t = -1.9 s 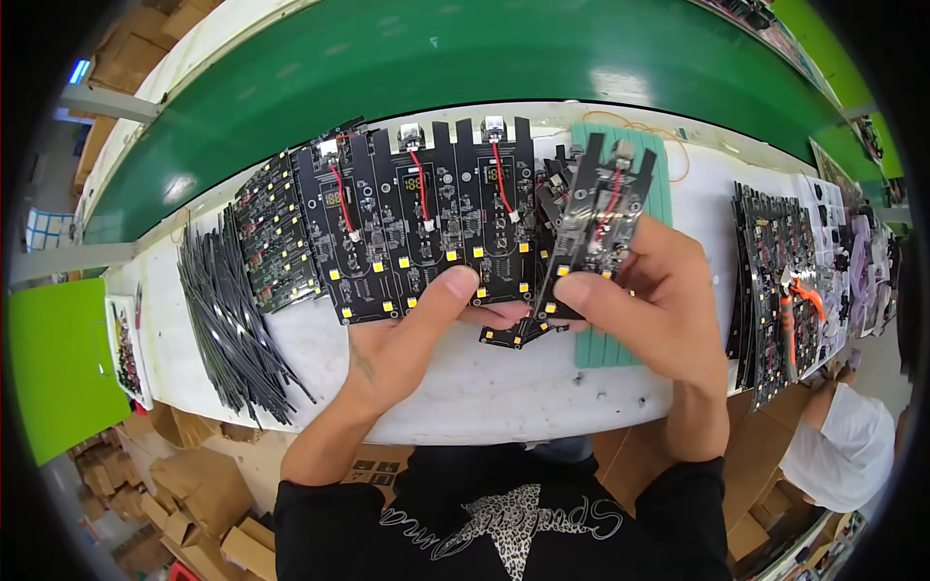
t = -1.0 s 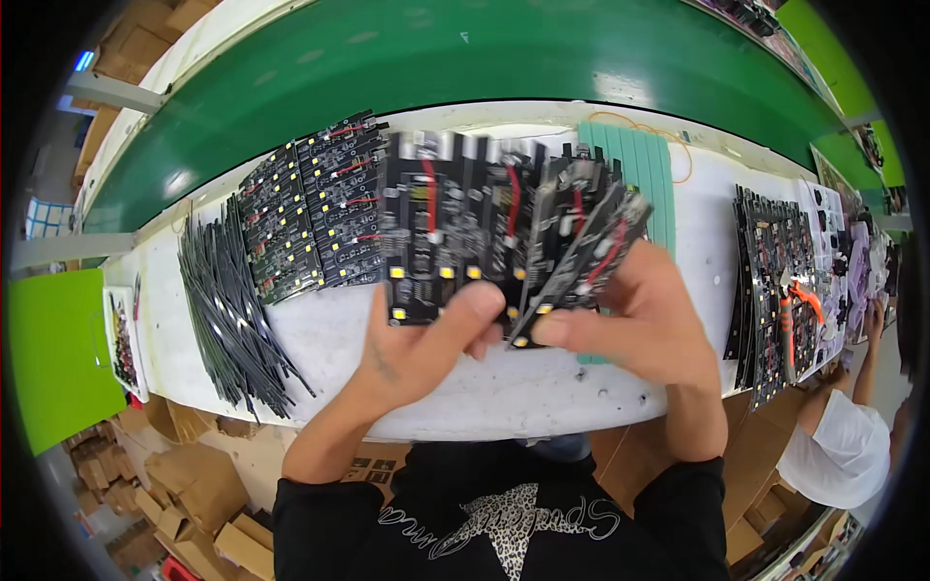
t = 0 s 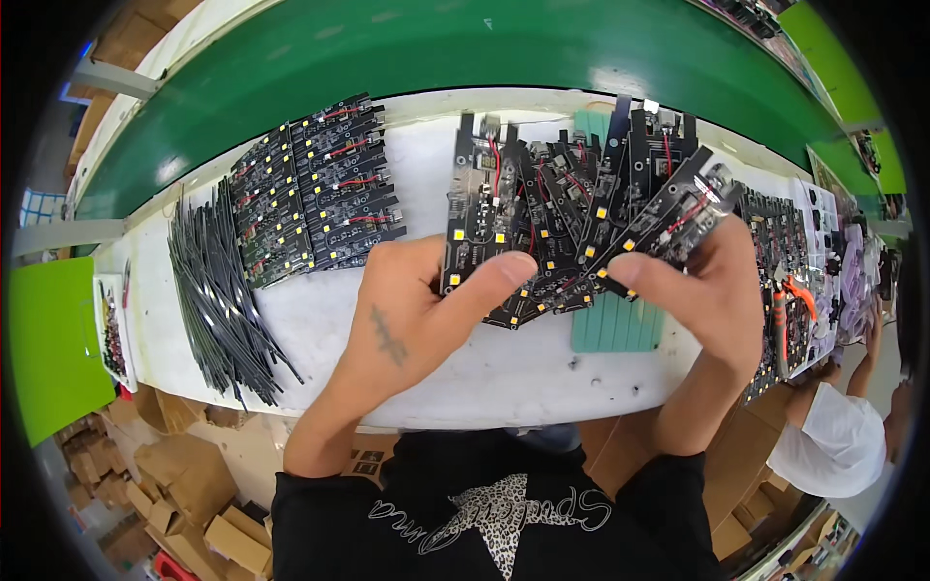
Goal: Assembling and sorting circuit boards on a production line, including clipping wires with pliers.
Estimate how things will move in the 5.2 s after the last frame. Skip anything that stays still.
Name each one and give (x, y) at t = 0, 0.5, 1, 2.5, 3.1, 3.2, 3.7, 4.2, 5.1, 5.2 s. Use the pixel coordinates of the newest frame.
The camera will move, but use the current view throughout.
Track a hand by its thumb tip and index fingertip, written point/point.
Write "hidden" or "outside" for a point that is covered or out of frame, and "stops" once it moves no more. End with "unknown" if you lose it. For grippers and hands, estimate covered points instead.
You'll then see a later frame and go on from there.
black circuit board panel: (346, 186) (346, 186) (345, 171) (482, 189) (450, 212) (500, 223) (506, 206) (502, 201) (424, 172) (469, 187)
left hand: (523, 263)/(491, 282) (330, 182)/(294, 122) (320, 171)/(300, 95) (436, 232)/(447, 198) (436, 257)/(481, 228) (446, 259)/(489, 232) (495, 263)/(493, 243) (501, 247)/(509, 233) (414, 219)/(436, 165) (457, 240)/(466, 173)
right hand: (611, 261)/(615, 219) (680, 187)/(686, 204) (688, 177)/(684, 186) (559, 241)/(570, 227) (602, 340)/(589, 286) (564, 316)/(557, 284) (521, 271)/(535, 245) (537, 268)/(532, 228) (624, 201)/(651, 164) (583, 241)/(602, 200)

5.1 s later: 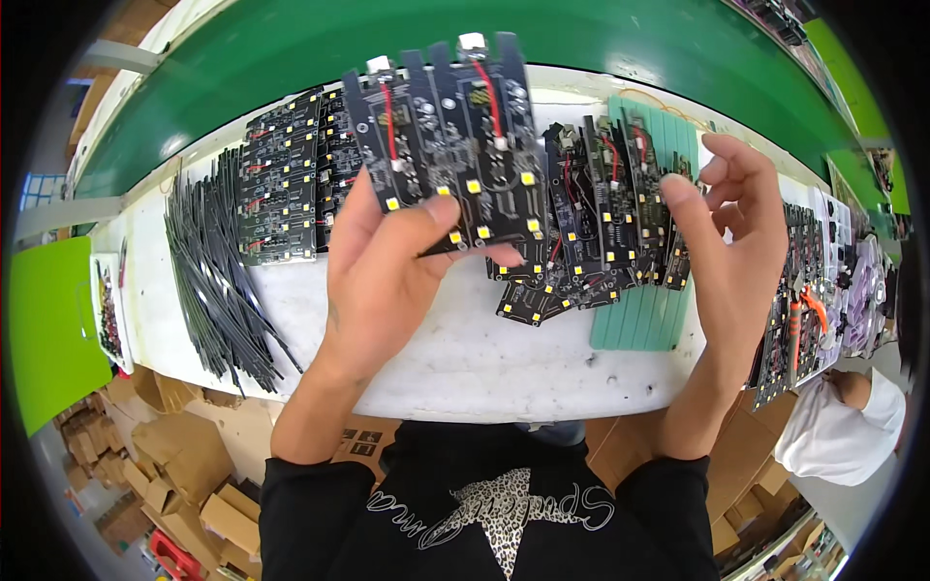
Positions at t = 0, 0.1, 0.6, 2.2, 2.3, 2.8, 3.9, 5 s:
black circuit board panel: (443, 148) (493, 167) (547, 189) hidden hidden hidden hidden hidden
black circuit board panel: (279, 177) (279, 177) (279, 177) (270, 185) (260, 193) (444, 227) (507, 146) (520, 166)
left hand: (433, 200)/(459, 141) (480, 226)/(493, 152) (529, 248)/(508, 225) (295, 238)/(228, 168) (269, 237)/(203, 167) (327, 189)/(252, 38) (461, 186)/(475, 169) (515, 236)/(505, 201)
right hand: (658, 197)/(687, 160) (616, 236)/(637, 193) (561, 254)/(616, 273) (730, 183)/(707, 215) (739, 181)/(715, 209) (603, 289)/(582, 212) (579, 207)/(592, 202) (546, 248)/(566, 234)

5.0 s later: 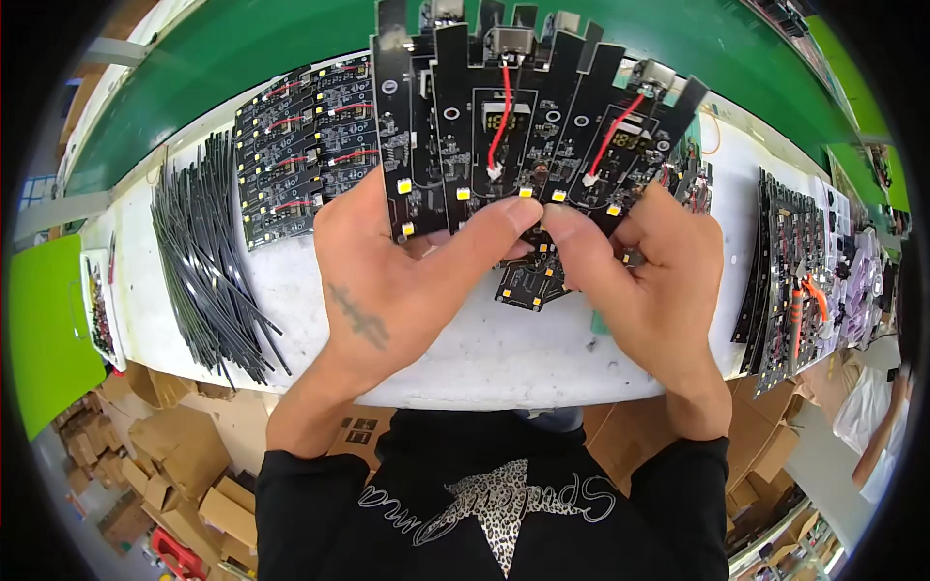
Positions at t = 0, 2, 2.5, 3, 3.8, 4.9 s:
black circuit board panel: (530, 131) (460, 95) (543, 157) (563, 143) hidden hidden
black circuit board panel: (273, 163) (273, 163) (273, 163) (273, 163) (273, 163) (536, 109)
left hand: (520, 211)/(508, 175) (459, 165)/(468, 106) (528, 234)/(532, 158) (531, 214)/(520, 186) (287, 175)/(248, 74) (415, 129)/(402, 53)
right hand: (551, 225)/(571, 212) (707, 168)/(733, 123) (576, 249)/(592, 210) (568, 217)/(617, 227) (715, 161)/(727, 216) (629, 225)/(620, 216)

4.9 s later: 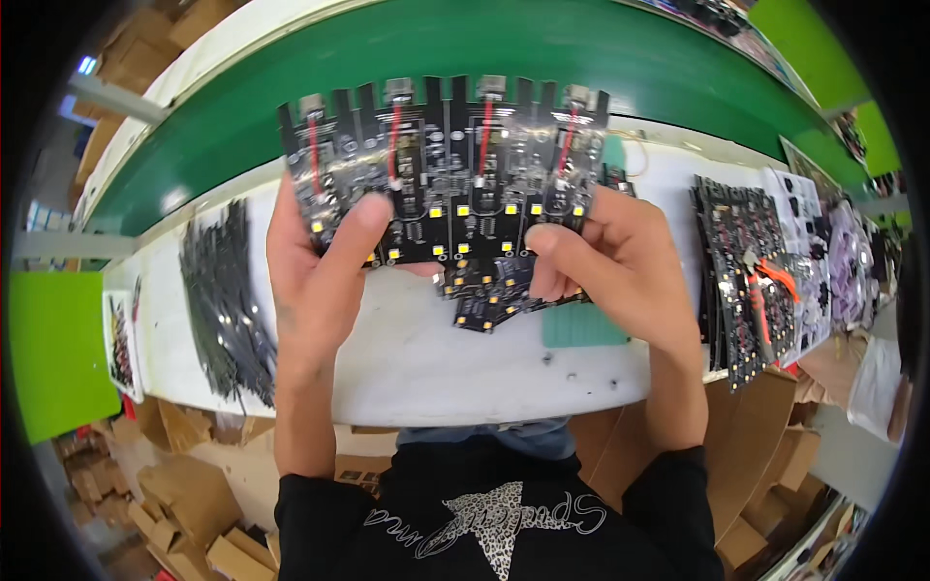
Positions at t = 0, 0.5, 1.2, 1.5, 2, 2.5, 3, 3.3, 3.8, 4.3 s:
black circuit board panel: (443, 174) (446, 184) (470, 208) (479, 211) (469, 208) (508, 201) (449, 183) (635, 151) (568, 172) (583, 182)
left hand: (366, 200)/(359, 148) (431, 233)/(424, 198) (461, 258)/(469, 239) (459, 244)/(458, 230) (440, 246)/(457, 274) (453, 257)/(462, 243) (474, 234)/(470, 245) (462, 250)/(437, 205) (339, 245)/(284, 195) (293, 229)/(257, 182)
right hand: (531, 243)/(530, 240) (526, 223)/(560, 244) (508, 260)/(516, 231) (502, 246)/(537, 244) (489, 283)/(503, 249) (496, 265)/(499, 243) (597, 176)/(600, 174) (601, 192)/(603, 178) (582, 198)/(604, 157) (605, 176)/(610, 166)

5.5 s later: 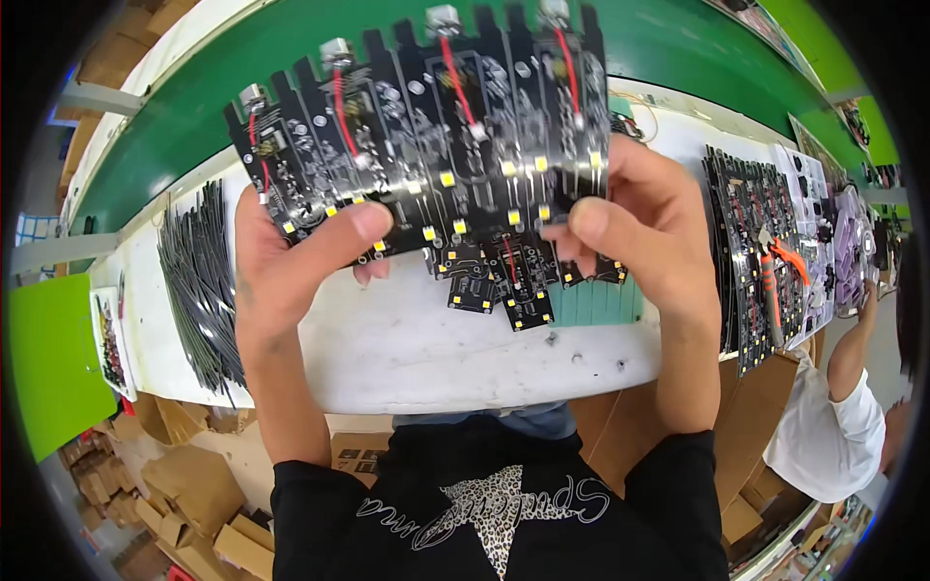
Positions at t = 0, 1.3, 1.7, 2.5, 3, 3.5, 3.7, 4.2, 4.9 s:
black circuit board panel: (429, 145) (432, 179) (433, 170) (406, 153) (376, 144) (444, 172) (465, 181) (469, 166) (499, 167)
left hand: (379, 212)/(379, 180) (445, 242)/(460, 226) (446, 219)/(448, 208) (419, 192)/(438, 176) (405, 187)/(417, 171) (461, 237)/(464, 217) (468, 245)/(470, 233) (471, 217)/(474, 215) (458, 214)/(470, 198)
right hand: (557, 215)/(550, 199) (513, 252)/(518, 218) (503, 226)/(549, 229) (551, 190)/(538, 188) (589, 201)/(576, 167) (526, 222)/(530, 203) (525, 234)/(528, 224) (520, 223)/(533, 206) (509, 237)/(524, 188)

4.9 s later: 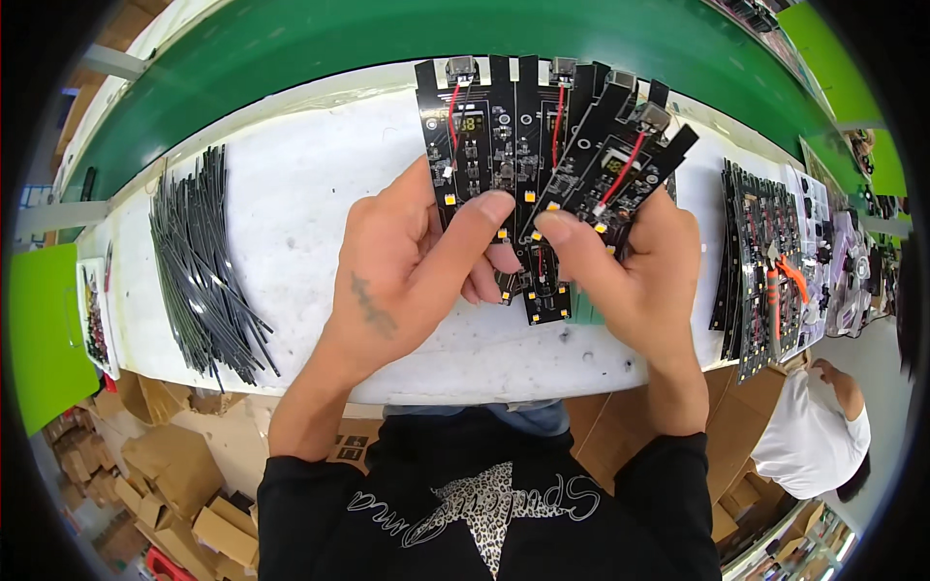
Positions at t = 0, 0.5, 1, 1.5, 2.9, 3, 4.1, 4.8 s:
black circuit board panel: (545, 153) (631, 103) (416, 161) (412, 202) hidden hidden hidden hidden
pile of black circuit boards: (543, 269) (543, 269) (543, 269) (543, 269) (535, 173) (538, 171) (544, 164) (544, 164)
left hand: (497, 197)/(505, 181) (447, 160)/(445, 170) (413, 254)/(395, 211) (403, 244)/(361, 186) (522, 274)/(497, 147) (522, 282)/(499, 165) (497, 384)/(494, 367) (498, 329)/(485, 243)
right hand: (546, 227)/(563, 178) (577, 156)/(585, 152) (409, 217)/(459, 212) (401, 384)/(412, 361) (625, 151)/(631, 112) (634, 151)/(636, 113) unknown

